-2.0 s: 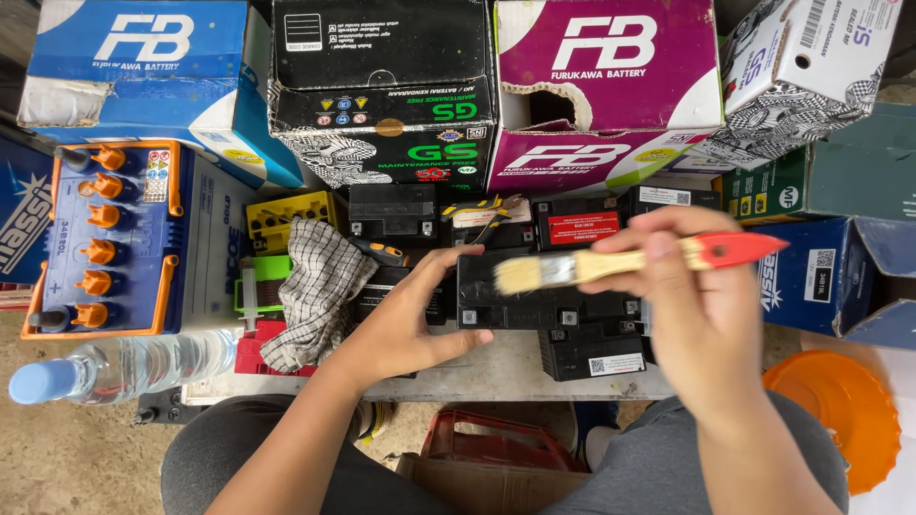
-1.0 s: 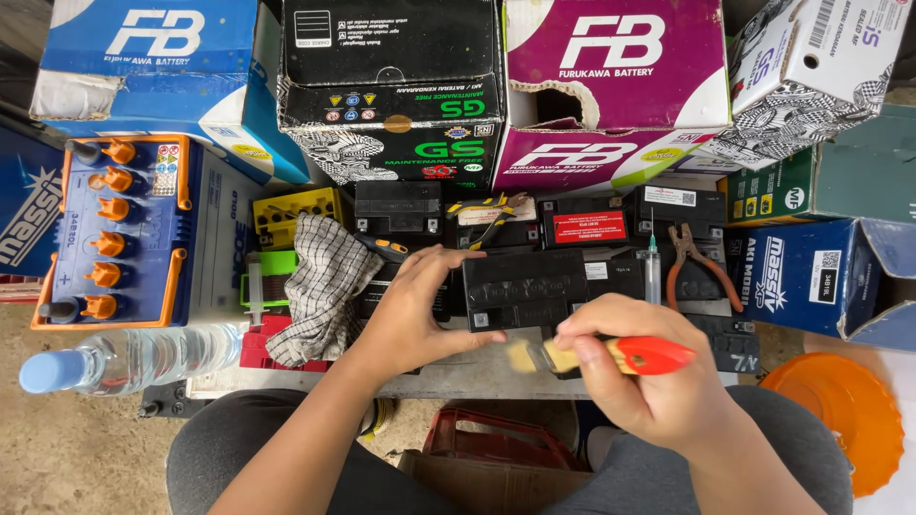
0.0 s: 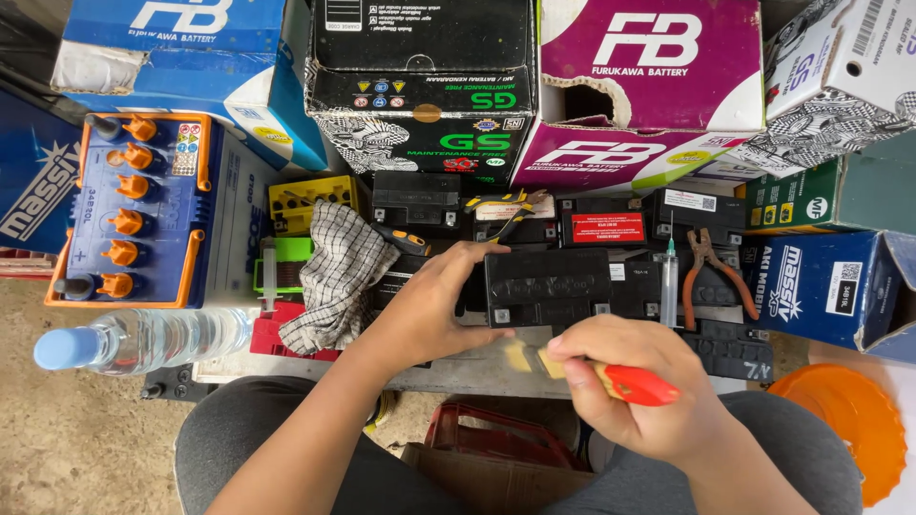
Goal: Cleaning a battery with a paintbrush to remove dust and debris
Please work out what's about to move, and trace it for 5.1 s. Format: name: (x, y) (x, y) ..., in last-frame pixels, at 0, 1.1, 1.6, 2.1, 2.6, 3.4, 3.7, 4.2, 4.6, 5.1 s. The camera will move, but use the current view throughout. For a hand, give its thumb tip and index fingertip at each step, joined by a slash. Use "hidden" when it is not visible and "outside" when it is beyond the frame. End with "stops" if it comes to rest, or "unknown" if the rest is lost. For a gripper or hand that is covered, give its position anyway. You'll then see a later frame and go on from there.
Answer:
wooden paintbrush with red-tipped handle: (590, 370) (610, 359) (588, 345) (678, 271) (735, 255) (747, 268) (750, 260) (732, 240) (702, 269) (700, 254)
left hand: (511, 338)/(506, 254) (505, 337)/(505, 254) (500, 340)/(505, 254) (509, 336)/(504, 253) (509, 337)/(504, 255) (531, 344)/(521, 252) (516, 337)/(518, 247) (544, 340)/(543, 238) (565, 333)/(562, 245) (546, 335)/(510, 223)
right hand: (575, 361)/(559, 350) (597, 351)/(578, 337) (580, 350)/(567, 321) (682, 246)/(672, 242) (751, 220)/(733, 222) (768, 234)/(745, 228) (758, 228)/(744, 221) (729, 228)/(719, 216) (716, 234)/(693, 236) (720, 228)/(697, 225)

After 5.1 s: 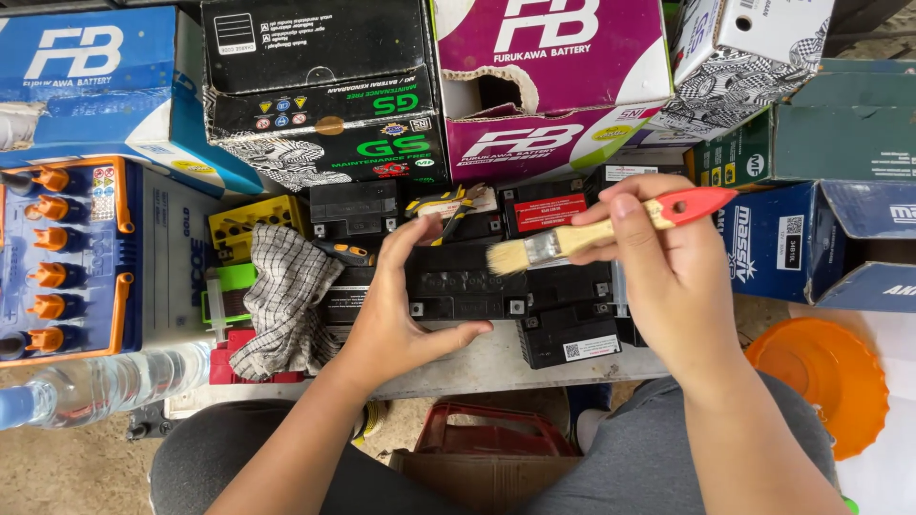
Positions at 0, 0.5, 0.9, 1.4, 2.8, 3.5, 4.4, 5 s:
wooden paintbrush with red-tipped handle: (608, 230) (579, 249) (616, 254) (616, 267) (640, 245) (622, 237) (521, 328) (516, 364)
small black motorcycle battery: (467, 280) (458, 281) (454, 280) (446, 282) (420, 290) (409, 293) stops
left hand: (483, 330)/(426, 223) (485, 329)/(426, 221) (484, 330)/(425, 220) (485, 330)/(427, 218) (466, 320)/(410, 209) (440, 308)/(417, 218) (459, 329)/(426, 224) (458, 333)/(427, 217)
right hand: (620, 202)/(604, 202) (581, 227)/(567, 221) (609, 238)/(593, 229) (608, 249)/(593, 244) (637, 208)/(619, 206) (626, 195)/(603, 202) (511, 319)/(499, 306) (498, 349)/(488, 338)

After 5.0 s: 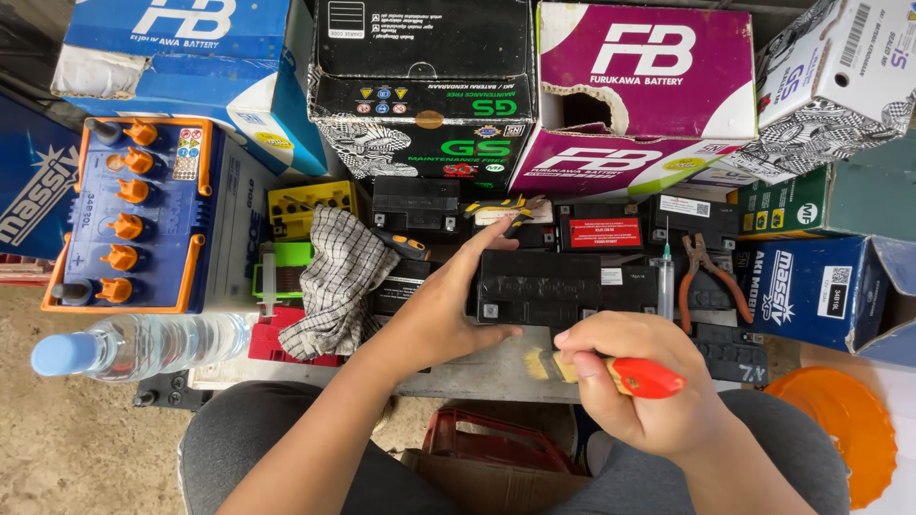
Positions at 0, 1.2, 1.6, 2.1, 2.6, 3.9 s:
wooden paintbrush with red-tipped handle: (601, 370) (595, 350) (608, 333) (583, 343) (541, 334) (390, 240)
left hand: (517, 337)/(508, 219) (499, 339)/(504, 221) (442, 321)/(473, 209) (442, 281)/(448, 254) (519, 361)/(514, 291) (407, 252)/(387, 233)
right hand: (585, 354)/(572, 343) (579, 344)/(567, 323) (599, 344)/(600, 316) (579, 350)/(577, 299) (517, 341)/(530, 298) (551, 336)/(562, 238)

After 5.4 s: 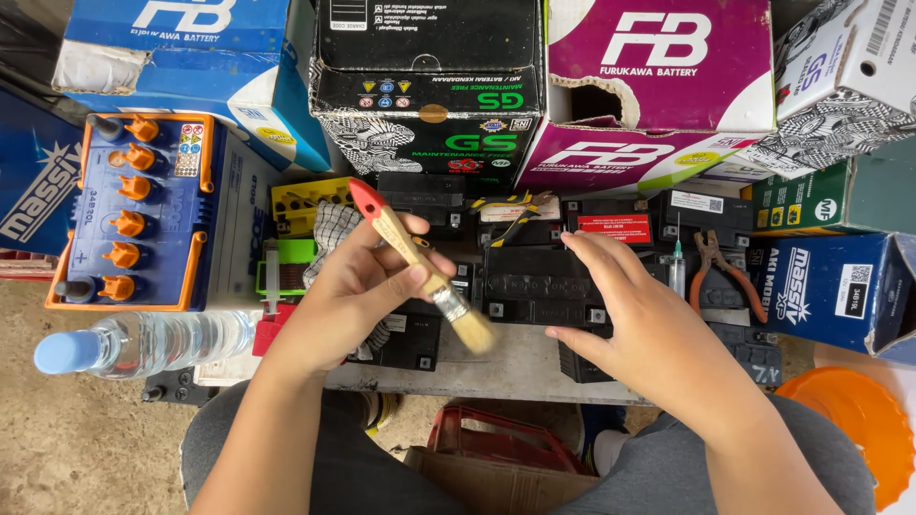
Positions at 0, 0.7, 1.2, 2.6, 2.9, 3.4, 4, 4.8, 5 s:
wooden paintbrush with red-tipped handle: (421, 266) (397, 227) (412, 233) (395, 218) (436, 269) (397, 215) (400, 213) (424, 237) (404, 217)
left hand: (420, 272)/(427, 232) (409, 239)/(396, 215) (415, 236)/(407, 210) (405, 230)/(391, 206) (439, 275)/(445, 245) (403, 223)/(392, 197) (408, 221)/(396, 197) (428, 242)/(424, 213) (409, 223)/(396, 196)

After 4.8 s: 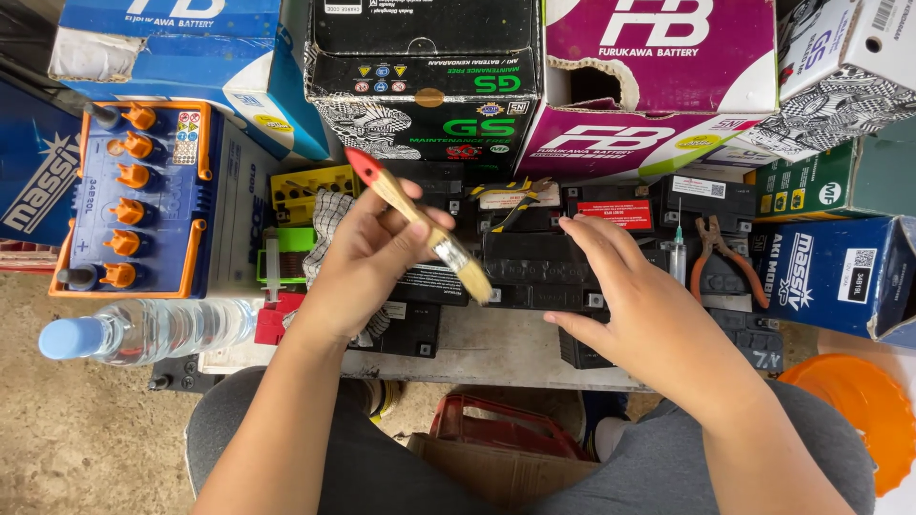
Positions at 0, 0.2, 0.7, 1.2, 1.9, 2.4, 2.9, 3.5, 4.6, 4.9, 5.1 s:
wooden paintbrush with red-tipped handle: (419, 223) (400, 203) (411, 213) (437, 233) (404, 204) (408, 207) (450, 254) (406, 208) (411, 208) (403, 203) (416, 216)
left hand: (423, 228)/(420, 199) (405, 209)/(392, 182) (419, 221)/(413, 188) (443, 240)/(446, 205) (409, 207)/(399, 178) (412, 209)/(408, 184) (451, 249)/(463, 221) (408, 207)/(401, 180) (414, 212)/(408, 182) (402, 204)/(391, 181) (417, 214)/(415, 184)

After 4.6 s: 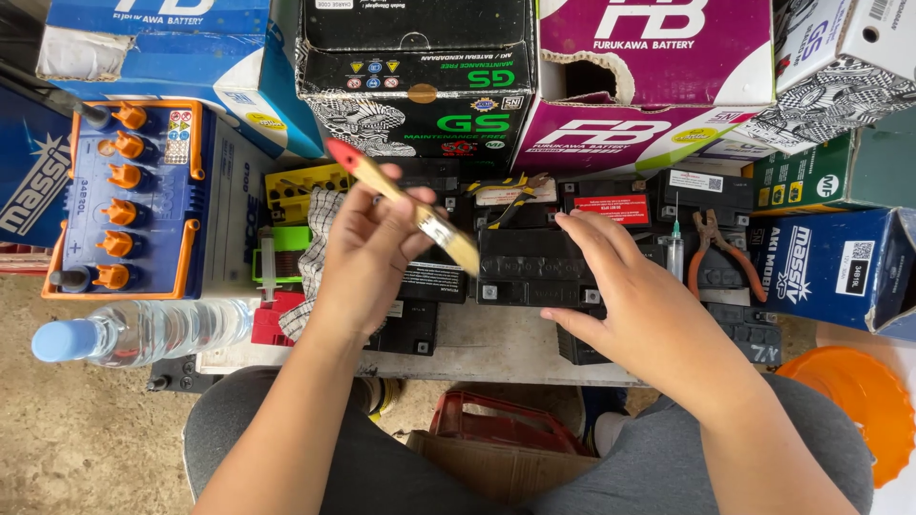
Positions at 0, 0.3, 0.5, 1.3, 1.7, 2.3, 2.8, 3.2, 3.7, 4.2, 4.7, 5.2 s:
wooden paintbrush with red-tipped handle: (405, 205) (397, 200) (410, 213) (407, 207) (399, 204) (510, 312) (654, 248) (782, 216) (775, 216) (693, 199) (607, 244) (647, 249)
left hand: (408, 208)/(402, 179) (396, 200)/(385, 177) (411, 211)/(409, 180) (413, 211)/(403, 181) (415, 217)/(403, 181) (503, 349)/(452, 216) (509, 312)/(470, 192) (540, 331)/(514, 198) (516, 319)/(502, 179) (514, 320)/(505, 225) (515, 324)/(514, 236) (506, 329)/(514, 194)
right hand: (548, 316)/(557, 213) (549, 317)/(558, 213) (548, 316)/(557, 215) (548, 317)/(559, 214) (549, 318)/(561, 218) (540, 363)/(537, 233) (687, 225)/(635, 228) (805, 185)/(764, 204) (773, 186)/(751, 204) (690, 175)/(677, 180) (603, 228)/(590, 230) (651, 239)/(632, 235)

